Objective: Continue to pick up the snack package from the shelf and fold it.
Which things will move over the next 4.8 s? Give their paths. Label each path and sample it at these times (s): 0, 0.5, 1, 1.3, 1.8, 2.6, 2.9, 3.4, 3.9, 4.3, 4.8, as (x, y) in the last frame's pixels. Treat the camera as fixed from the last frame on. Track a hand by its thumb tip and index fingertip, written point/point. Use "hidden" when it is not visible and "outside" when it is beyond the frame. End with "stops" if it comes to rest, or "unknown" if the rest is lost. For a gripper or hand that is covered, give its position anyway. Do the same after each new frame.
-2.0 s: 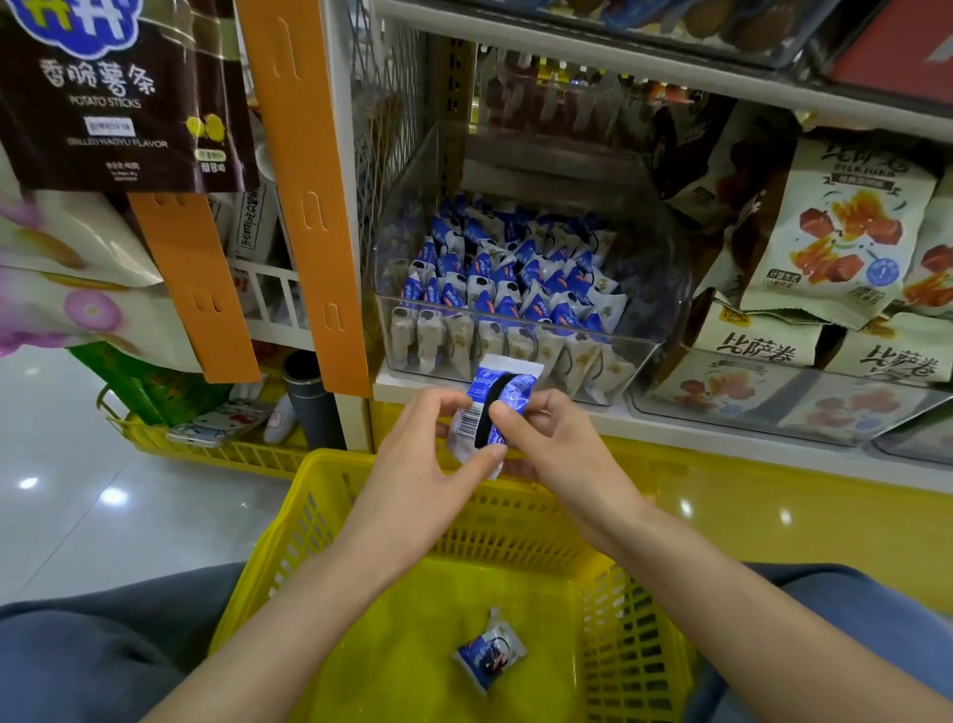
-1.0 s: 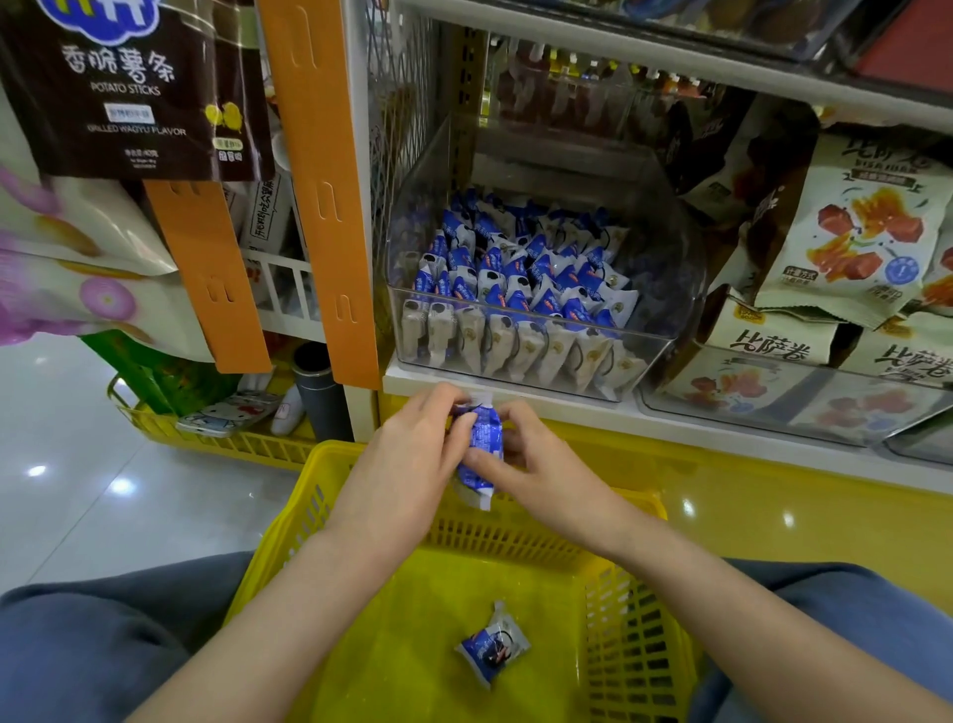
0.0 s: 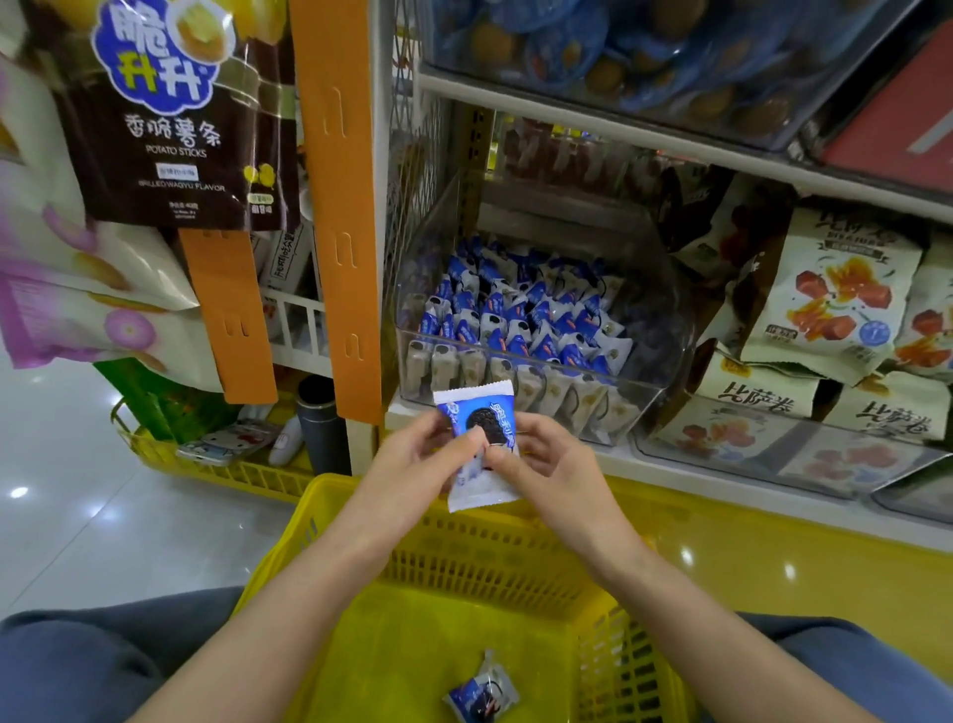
blue and white cookie packet: (479, 444) (451, 375) (422, 322) (426, 323) (432, 385) (476, 332) (532, 246) (524, 278) (514, 296) (532, 298) (550, 308)
blue and white cookie packet: hidden hidden hidden (530, 277) (476, 330) (424, 388) (413, 359) (423, 347) (424, 344) (426, 345) (427, 352)
left hand: (481, 424)/(492, 417) (442, 364)/(453, 347) (410, 310)/(417, 298) (422, 308)/(421, 295) (407, 333)/(448, 345) (441, 351)/(452, 344) (421, 325)/(431, 318) (428, 311)/(437, 307) (427, 304)/(433, 302) (432, 307)/(435, 305) (431, 314)/(436, 315)
right hand: (481, 450)/(486, 418) (491, 340)/(480, 321) (527, 288)/(542, 294) (533, 281)/(546, 280) (478, 300)/(482, 307) (489, 327)/(479, 328) (536, 247)/(545, 248) (524, 283)/(534, 268) (502, 285)/(512, 279) (530, 307)/(544, 312) (531, 339)/(552, 323)

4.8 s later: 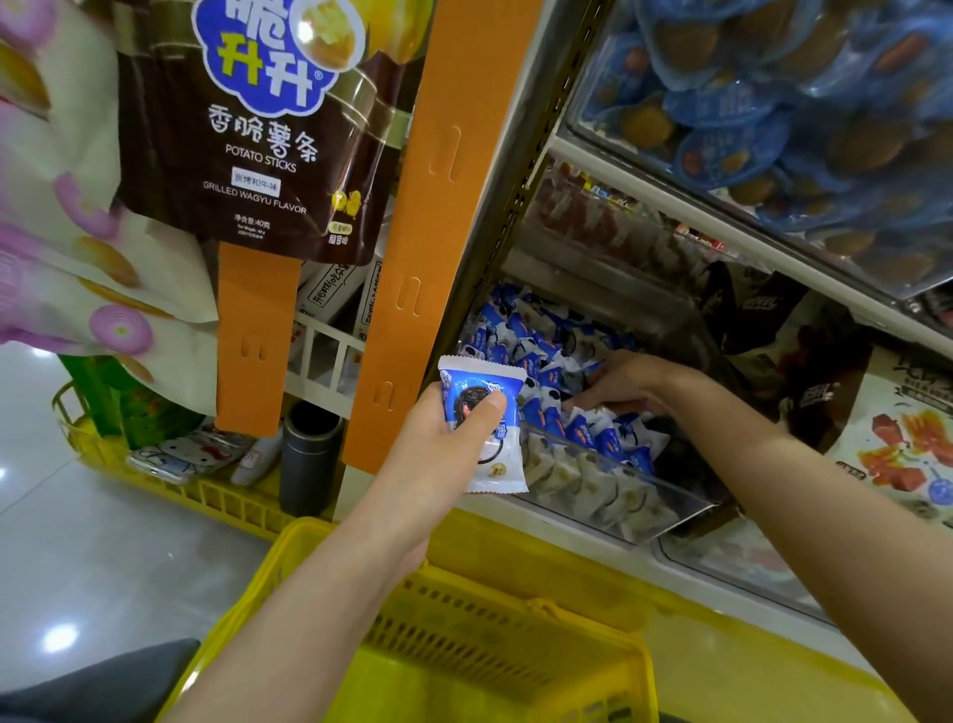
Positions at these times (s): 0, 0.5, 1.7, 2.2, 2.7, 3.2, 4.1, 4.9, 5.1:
blue and white cookie packet: (484, 425) (490, 433) (489, 431) (508, 465) (515, 575) (549, 499) (539, 600) (522, 501) (533, 505)
left hand: (499, 386)/(497, 383) (504, 393)/(499, 388) (500, 390)/(496, 389) (524, 429)/(517, 404) (524, 506)/(531, 522) (539, 529)/(527, 495) (537, 528)/(551, 554) (510, 487)/(526, 466) (522, 491)/(543, 479)
right hand: (562, 406)/(580, 389) (561, 398)/(572, 357) (533, 338)/(540, 346) (554, 378)/(532, 381) (532, 521)/(526, 520) (602, 481)/(605, 490) (546, 544)/(550, 540) (559, 523)/(567, 478) (554, 522)/(547, 483)

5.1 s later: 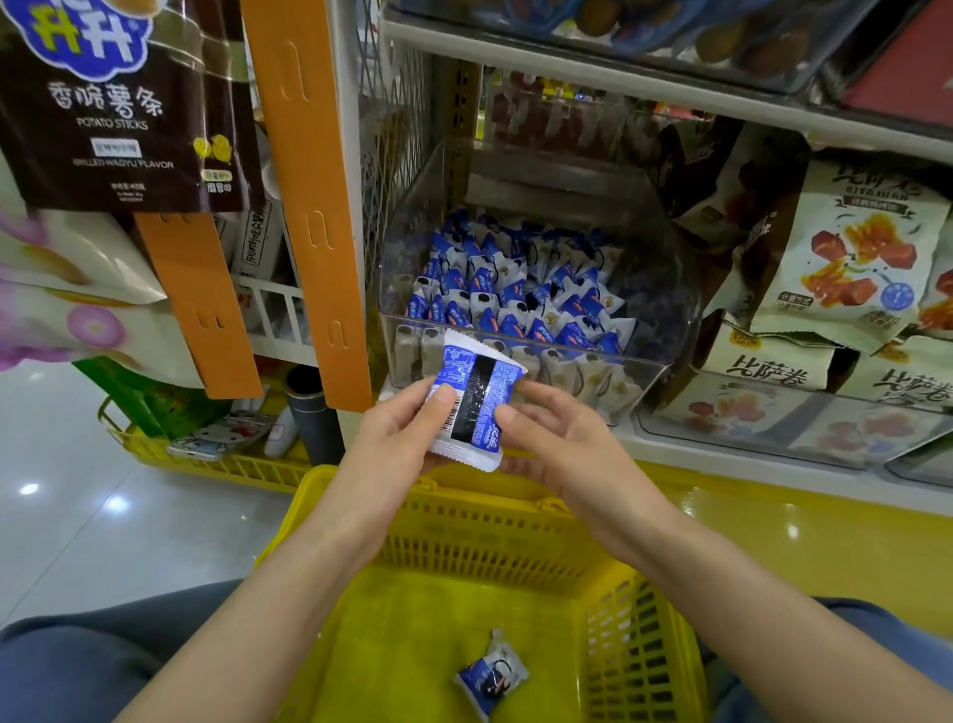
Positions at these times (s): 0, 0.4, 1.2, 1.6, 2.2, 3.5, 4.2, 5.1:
blue and white cookie packet: (475, 400) (495, 402) (482, 435) (458, 427) (475, 407) (528, 261) hidden hidden
left hand: (455, 387)/(481, 374) (489, 426)/(474, 380) (461, 416)/(462, 388) (437, 391)/(453, 419) (447, 380)/(473, 373) (463, 325)/(462, 341) (454, 318)/(465, 339) (467, 313)/(475, 283)
right hand: (493, 409)/(494, 380) (497, 406)/(497, 395) (458, 444)/(488, 427) (456, 439)/(473, 424) (481, 412)/(470, 389) (498, 251)/(517, 235) (558, 237)/(563, 250) (549, 220)/(558, 198)

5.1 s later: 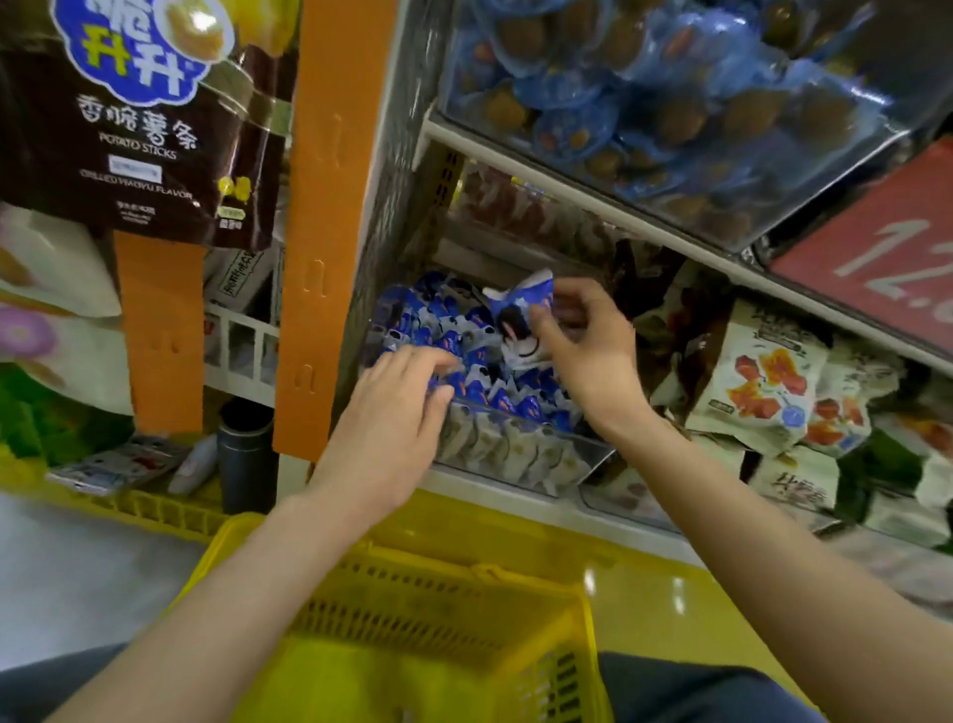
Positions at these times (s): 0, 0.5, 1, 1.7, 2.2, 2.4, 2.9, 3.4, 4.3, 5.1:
blue and white cookie packet: (523, 321) (438, 524) (454, 554) (457, 461) (458, 548) (454, 551) (477, 474) (432, 465) (460, 491) (457, 516)
left hand: (451, 377)/(459, 350) (420, 461)/(441, 472) (450, 483)/(452, 501) (430, 460)/(438, 453) (450, 492)/(463, 513) (442, 478)/(457, 491) (434, 485)/(438, 485) (419, 456)/(438, 442) (434, 486)/(449, 459) (432, 501)/(453, 494)
right hand: (531, 304)/(541, 287) (446, 503)/(451, 466) (455, 485)/(460, 498) (496, 467)/(490, 474) (446, 496)/(441, 484) (461, 484)/(461, 488) (504, 454)/(504, 454) (463, 495)/(457, 476) (444, 497)/(466, 464) (445, 515)/(460, 489)

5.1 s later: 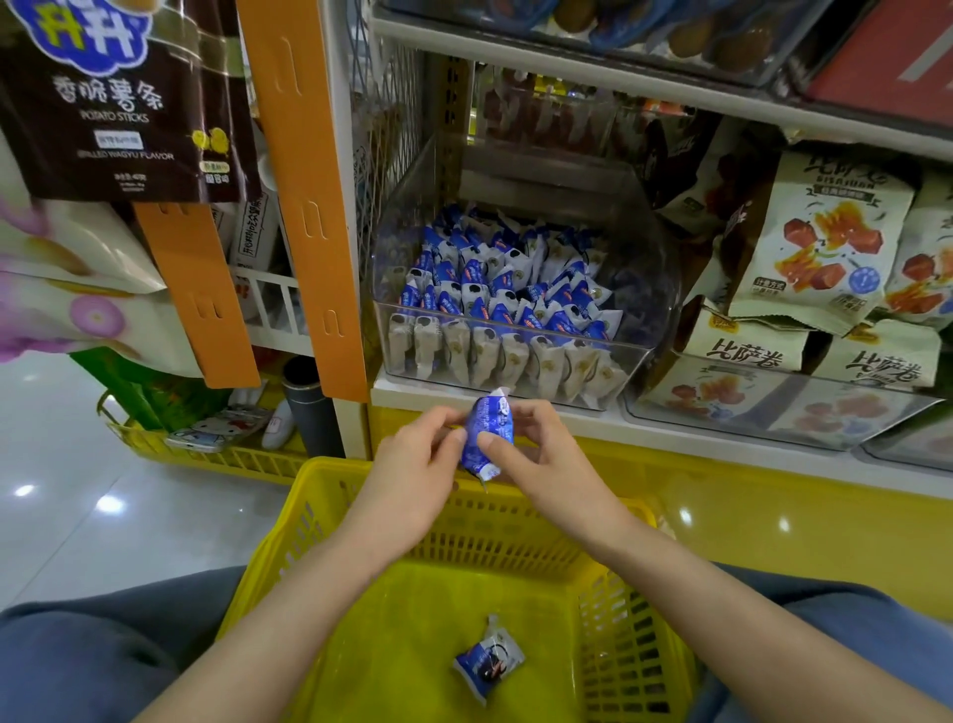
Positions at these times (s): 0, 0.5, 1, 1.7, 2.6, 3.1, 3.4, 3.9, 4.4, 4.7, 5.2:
blue and white cookie packet: (487, 435) (482, 448) (473, 435) (427, 276) (440, 285) (527, 263) (574, 230) (561, 255) (551, 276) hidden hidden
left hand: (461, 423)/(482, 416) (460, 420)/(481, 418) (436, 380)/(465, 402) (433, 274)/(420, 256) (442, 280)/(435, 260) (467, 279)/(464, 241) (471, 301)/(475, 313) (469, 314)/(463, 328) (466, 304)/(465, 326) (466, 303)/(464, 324) (469, 317)/(466, 329)
right hand: (474, 434)/(486, 409) (463, 469)/(474, 414) (469, 453)/(474, 421) (526, 205)/(529, 234) (533, 203)/(528, 219) (528, 254)/(522, 253) (570, 215)/(577, 231) (556, 262)/(566, 259) (534, 269)/(546, 269) (569, 256)/(580, 261) (563, 265)/(573, 263)

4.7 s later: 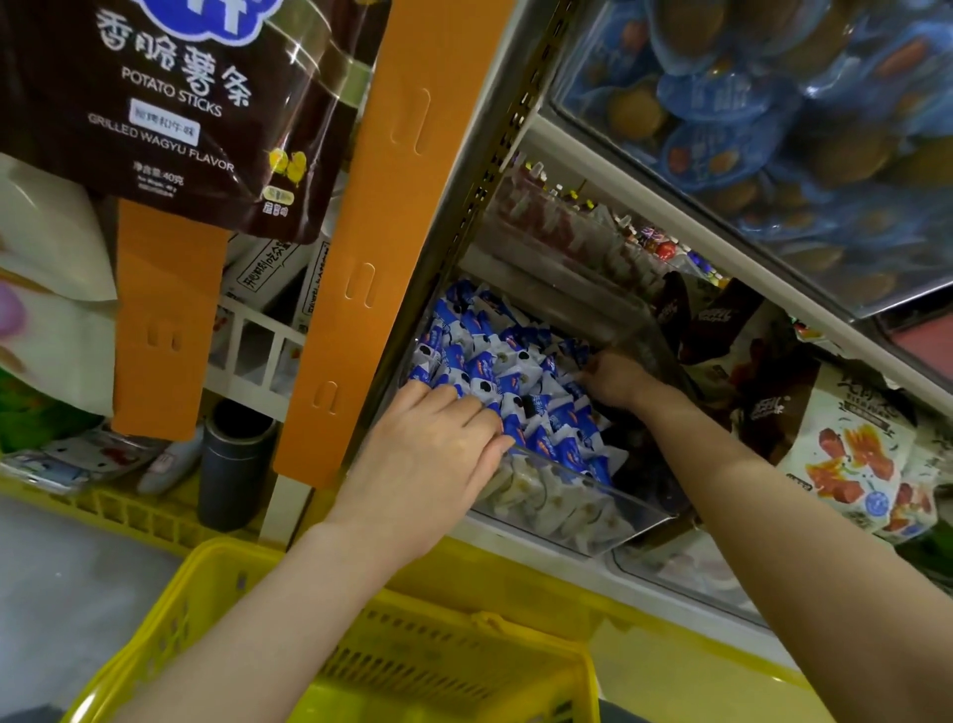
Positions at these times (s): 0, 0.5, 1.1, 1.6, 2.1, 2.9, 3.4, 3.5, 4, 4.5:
blue and white cookie packet: hidden hidden (562, 461) (487, 605) (464, 628) (484, 608) (494, 647) (498, 637) (479, 549) (515, 576)
left hand: (512, 427)/(491, 441) (508, 441)/(492, 448) (539, 458)/(537, 431) (502, 540)/(500, 550) (472, 542)/(483, 571) (483, 550)/(495, 577) (497, 573)/(492, 607) (494, 563)/(500, 580) (477, 520)/(500, 523) (514, 577)/(509, 550)
right hand: (574, 371)/(581, 378) (567, 380)/(575, 379) (576, 428)/(587, 425) (504, 544)/(509, 561) (486, 579)/(485, 572) (474, 616)/(485, 546) (501, 592)/(500, 585) (513, 578)/(509, 576) (503, 618)/(492, 589) (520, 564)/(510, 561)

